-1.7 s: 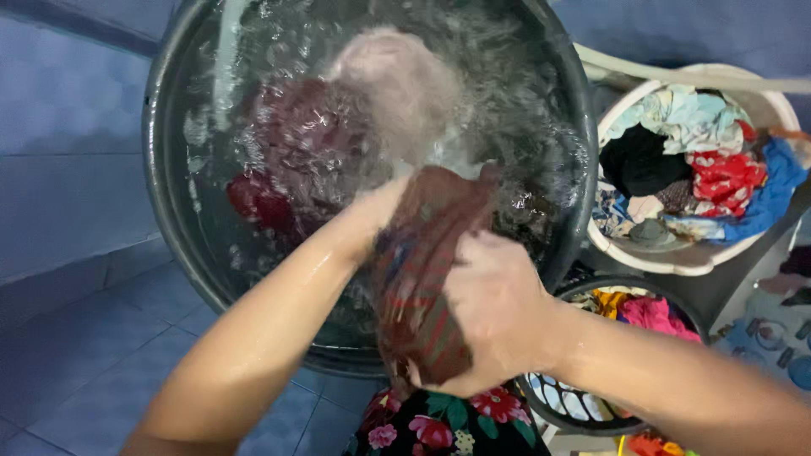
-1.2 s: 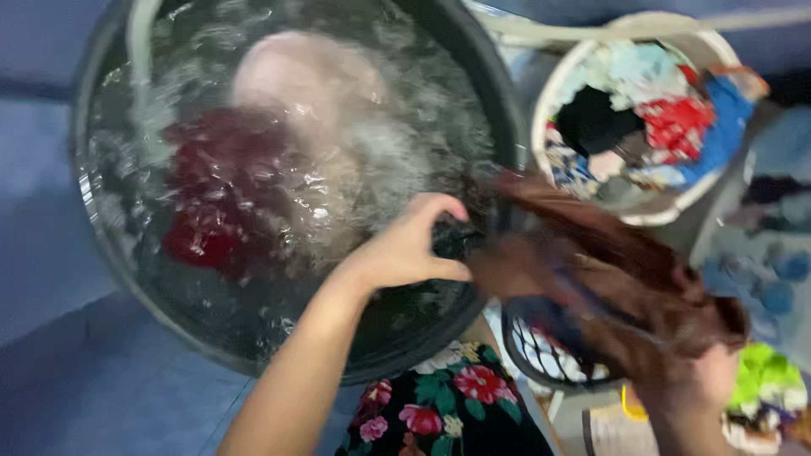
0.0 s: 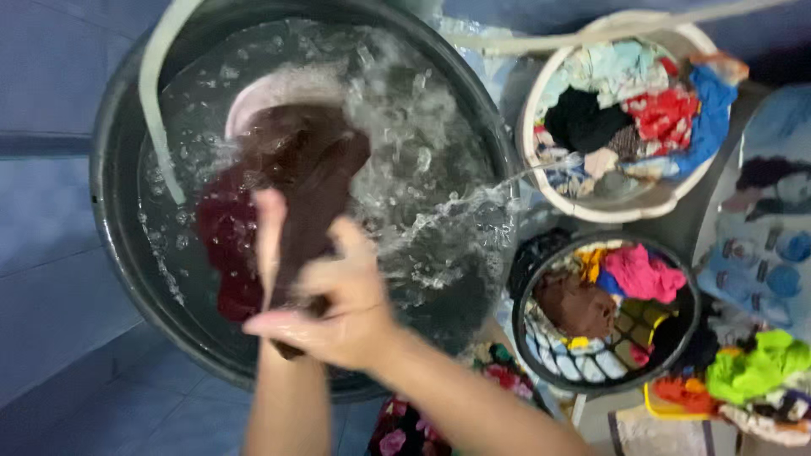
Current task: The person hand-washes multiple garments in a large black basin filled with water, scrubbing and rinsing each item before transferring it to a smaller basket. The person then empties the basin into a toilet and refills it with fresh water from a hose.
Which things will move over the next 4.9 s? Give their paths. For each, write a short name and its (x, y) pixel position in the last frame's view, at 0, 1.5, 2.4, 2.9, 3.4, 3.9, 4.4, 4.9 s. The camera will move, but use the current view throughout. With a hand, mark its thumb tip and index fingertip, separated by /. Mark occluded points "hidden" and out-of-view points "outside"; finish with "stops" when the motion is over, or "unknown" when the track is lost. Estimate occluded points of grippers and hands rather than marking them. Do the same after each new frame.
dark brown garment: (308, 190) (248, 222) (671, 327) (620, 337) (625, 324) stops
light pink cloth: (272, 95) (310, 164) (547, 229) (641, 320) (613, 295) stops
maroon garment: (228, 241) (228, 241) (228, 241) (280, 247) (334, 253) (341, 220) (371, 189) (339, 179)
left hand: (245, 201)/(269, 209) (284, 218)/(304, 189) (335, 223)/(287, 186) (356, 253)/(326, 218) (273, 252)/(260, 220) (280, 182)/(313, 175) (339, 199)/(284, 178) (351, 191)/(335, 187)
right hand: (285, 316)/(311, 291) (216, 330)/(191, 238) (720, 306)/(702, 300) (625, 338)/(648, 323) (414, 176)/(405, 174) (271, 281)/(284, 269) (325, 158)/(328, 120) (264, 254)/(253, 237)

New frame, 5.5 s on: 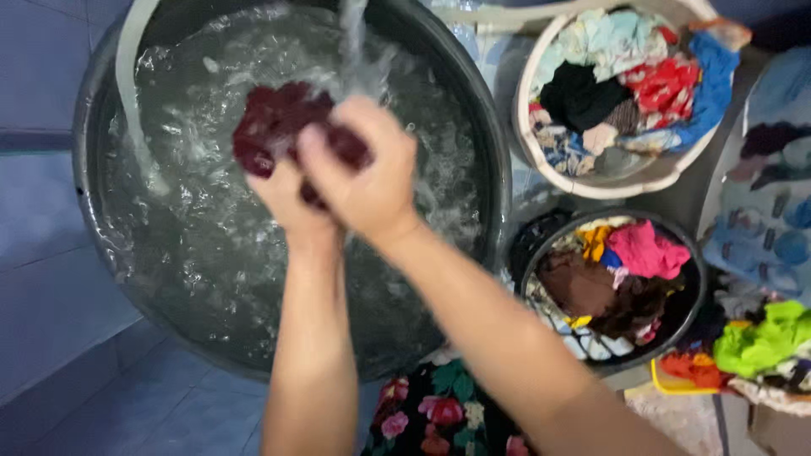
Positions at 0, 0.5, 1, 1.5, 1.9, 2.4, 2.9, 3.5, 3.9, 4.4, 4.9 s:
maroon garment: (294, 129) (603, 213) (589, 284) (583, 302) stops
bundle of mixed clothes: (611, 89) (611, 89) (611, 89) (611, 89) (611, 89) (609, 106) (662, 94) (750, 199) (265, 217) (315, 221) (293, 186)
cream and crimson garment: hidden hidden hidden hidden hidden hidden hidden hidden (533, 183) (484, 152) (484, 152)
red patterned garment: (661, 89) (661, 89) (661, 89) (661, 89) (661, 89) (661, 89) (704, 123) outside (413, 223) (370, 134) (336, 119)
left hand: (306, 138)/(282, 108) (578, 189)/(555, 153) (533, 150)/(519, 143) (546, 149)/(559, 117) (541, 139)/(546, 124) (538, 142)/(540, 130) (539, 146)/(535, 124) (483, 164)/(496, 146) (242, 271)/(229, 218) (321, 202)/(232, 132) (282, 142)/(234, 100)
right hand: (309, 137)/(327, 130) (690, 190)/(674, 180) (595, 281)/(623, 257) (556, 141)/(594, 87) (543, 132)/(568, 75) (572, 125)/(575, 95) (624, 129)/(637, 114) (688, 342)/(759, 284) (317, 429)/(243, 399) (348, 167)/(376, 103) (358, 142)/(359, 108)

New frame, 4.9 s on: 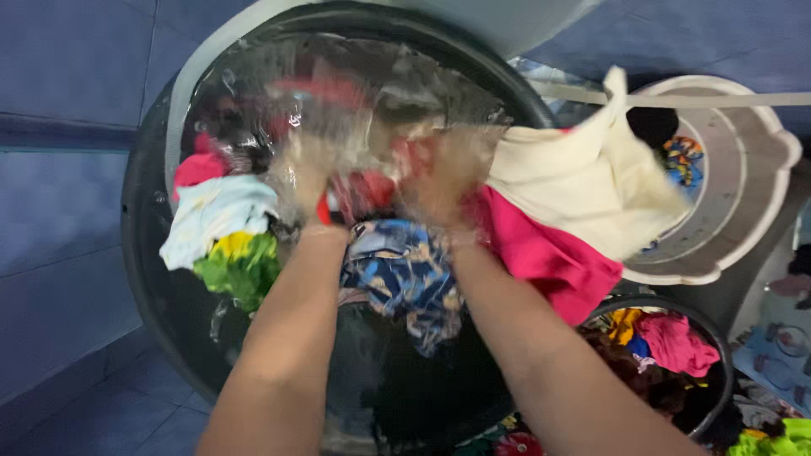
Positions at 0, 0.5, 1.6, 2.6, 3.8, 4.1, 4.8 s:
bundle of mixed clothes: (361, 222) (343, 197) (302, 204) (295, 215) stops
cream and crimson garment: (570, 215) (559, 192) (501, 172) (452, 198) (389, 427) (350, 404) (709, 413)
red patterned garment: (412, 158) hidden hidden hidden (475, 194) stops
left hand: (359, 175)/(322, 125) (330, 182)/(290, 160) (393, 231)/(382, 190) (420, 259)/(404, 206) outside (453, 440)/(436, 392) (622, 366)/(636, 281)
right hand: (429, 185)/(439, 154) (508, 197)/(561, 161) (478, 279)/(474, 268) (419, 240)/(428, 199) (508, 324)/(409, 320) (434, 430)/(397, 364) (738, 388)/(703, 360)

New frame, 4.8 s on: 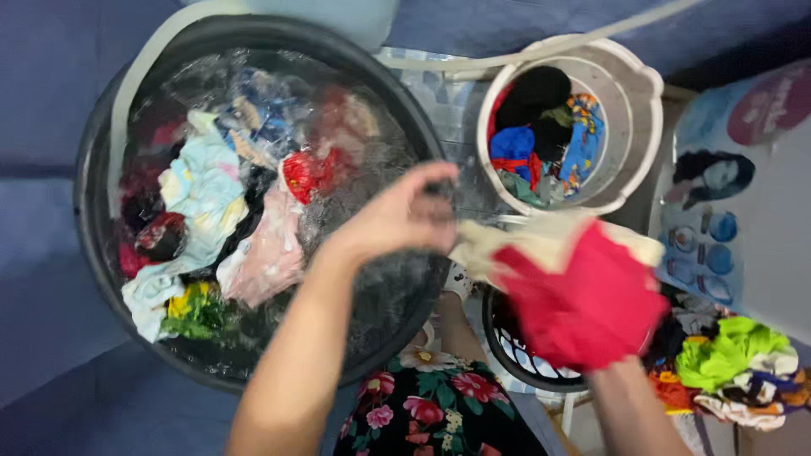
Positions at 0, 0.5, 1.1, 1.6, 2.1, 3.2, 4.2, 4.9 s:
cream and crimson garment: (573, 285) (605, 323) (575, 338) stops
red patterned garment: (323, 152) (323, 152) (323, 152) (323, 152) (320, 158) (251, 214) outside hidden
left hand: (439, 230)/(443, 169) (457, 180)/(428, 117) (437, 151)/(399, 129) (420, 180)/(395, 150) (344, 228)/(339, 206) (299, 234)/(229, 205) (136, 305)/(142, 271) unknown
right hand: (585, 257)/(567, 247) (658, 359)/(647, 358) (464, 147)/(469, 134) (391, 154)/(418, 86) (401, 177)/(411, 97) (247, 102)/(267, 99) (189, 434)/(169, 362) unknown

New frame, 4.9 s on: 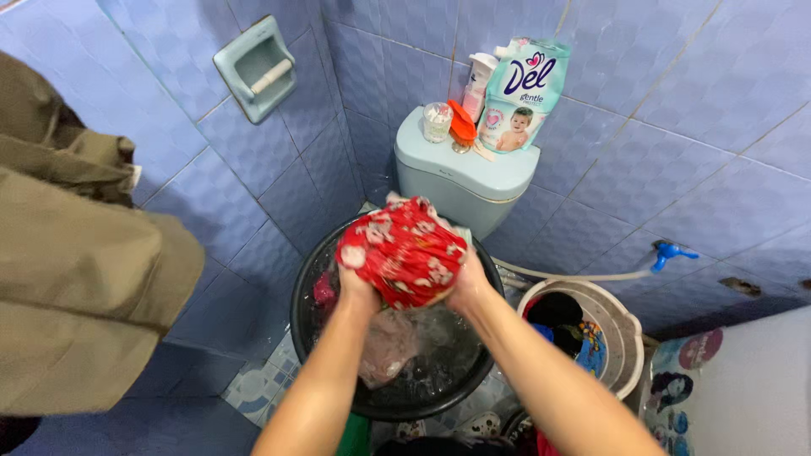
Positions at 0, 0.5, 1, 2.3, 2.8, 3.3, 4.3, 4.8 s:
red patterned garment: (403, 253) (405, 271) (492, 318) outside stops
large black basin: (395, 317) (395, 317) (395, 317) (395, 317) (395, 317) (395, 317) (399, 299) (399, 288)
left hand: (363, 228)/(388, 217) (403, 230)/(436, 242) (451, 300)/(451, 299) (348, 365)/(343, 365) (314, 374)/(307, 384) (317, 394)/(316, 415) (339, 371)/(313, 387) (340, 364)/(319, 382)
right hand: (448, 225)/(427, 228) (415, 245)/(414, 240) (544, 295)/(533, 296) outside (573, 416)/(570, 417) (587, 386)/(583, 392) (484, 325)/(512, 321) (483, 323)/(507, 319)

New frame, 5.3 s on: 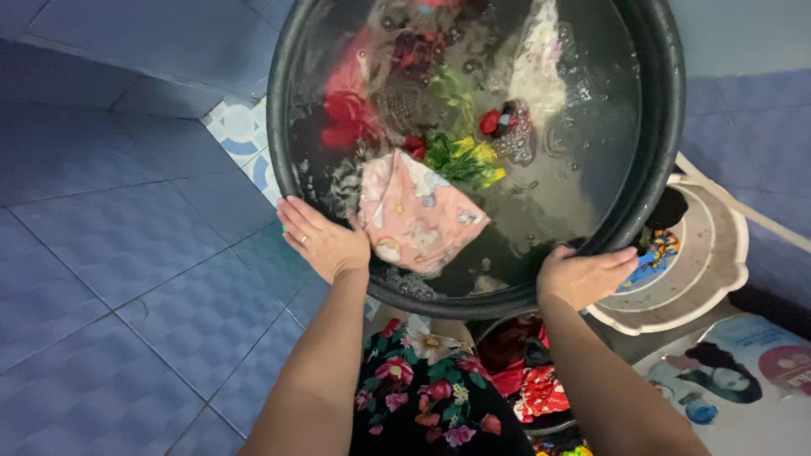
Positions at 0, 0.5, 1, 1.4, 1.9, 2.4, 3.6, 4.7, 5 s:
pink cartoon-print garment: (416, 213) (416, 213) (416, 213) (465, 217) (473, 207) (472, 168) (451, 164) (553, 228) (553, 207)
left hand: (350, 214)/(287, 198) (348, 221)/(286, 202) (359, 211)/(302, 198) (387, 225)/(362, 189) (462, 168)/(473, 168) (443, 152)/(428, 136) (450, 165)/(419, 151) (580, 205)/(561, 167) (570, 189)/(556, 159)
right hand: (573, 250)/(639, 252) (572, 251)/(635, 247) (478, 278)/(456, 252) (456, 214)/(462, 205) (403, 268)/(413, 256) (518, 126)/(536, 104) (524, 96)/(529, 103) (636, 197)/(591, 173) (580, 207)/(581, 189)

